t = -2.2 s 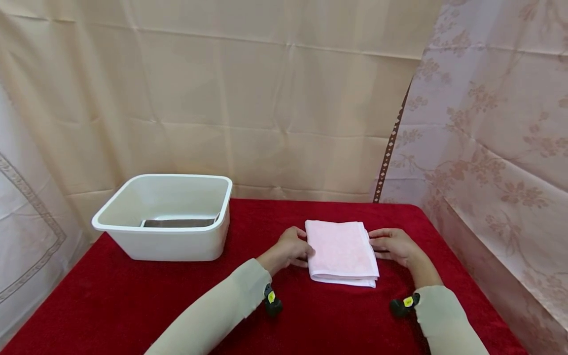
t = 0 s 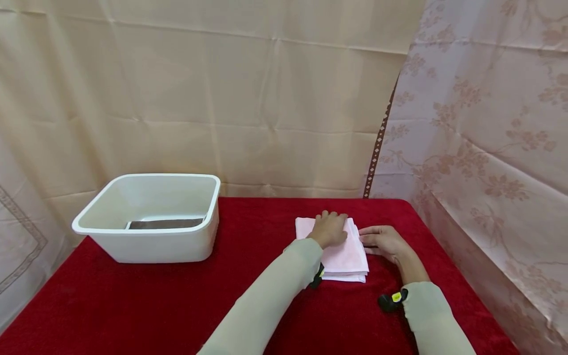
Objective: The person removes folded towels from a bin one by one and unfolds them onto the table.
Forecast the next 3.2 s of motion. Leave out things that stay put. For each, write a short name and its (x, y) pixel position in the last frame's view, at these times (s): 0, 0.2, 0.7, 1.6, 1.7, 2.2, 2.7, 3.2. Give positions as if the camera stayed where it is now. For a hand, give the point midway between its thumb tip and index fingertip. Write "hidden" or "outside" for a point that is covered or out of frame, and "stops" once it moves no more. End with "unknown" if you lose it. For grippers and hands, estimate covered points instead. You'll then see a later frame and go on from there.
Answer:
pink towel: (336, 252) (336, 252) (335, 252) (331, 253) (331, 252) (330, 253) (326, 252) (315, 252)
left hand: (347, 225) (346, 225) (348, 223) (336, 229) (333, 230) (317, 233) (292, 234) (272, 240)

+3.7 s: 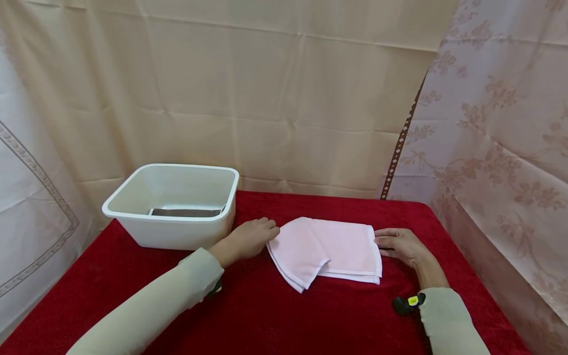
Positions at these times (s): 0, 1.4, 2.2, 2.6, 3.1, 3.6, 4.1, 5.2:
pink towel: (325, 250) (325, 250) (316, 246) stops
left hand: (274, 238) (277, 246) (256, 218) (258, 227) (254, 239) (251, 235) (252, 245) (251, 246)
right hand: (373, 238) (373, 237) (373, 236) (373, 237) (371, 238) (373, 238) (371, 254) (372, 257)

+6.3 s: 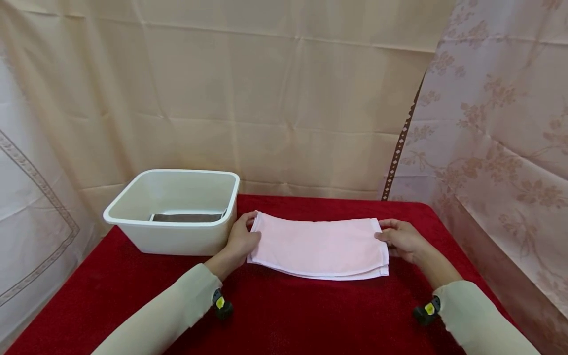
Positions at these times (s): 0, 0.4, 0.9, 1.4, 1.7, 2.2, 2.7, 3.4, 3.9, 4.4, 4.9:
pink towel: (318, 248) (324, 244) (327, 256) (323, 267) stops
left hand: (259, 224) (261, 220) (262, 230) (258, 244) (256, 249) (256, 254) (253, 258) (260, 277) (260, 295) (256, 292) (257, 291)
right hand: (375, 230) (383, 223) (388, 233) (384, 250) (386, 255) (386, 259) (386, 263) (385, 272) (389, 297) stops

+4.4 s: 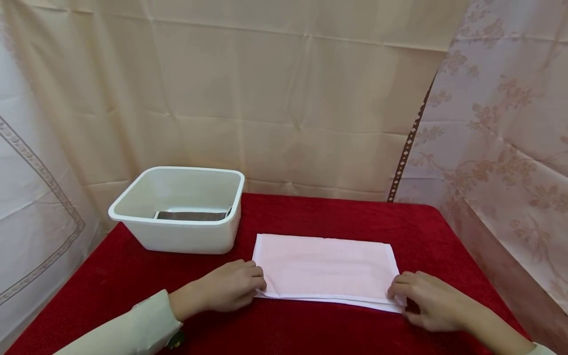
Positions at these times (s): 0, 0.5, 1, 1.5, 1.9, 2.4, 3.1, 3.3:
left hand: (260, 292) (261, 291) (262, 291) (262, 279) (263, 263) (266, 241) (273, 221) (272, 217)
right hand: (397, 307) (397, 304) (395, 299) (395, 287) (395, 275) (391, 257) (385, 238) (386, 233)

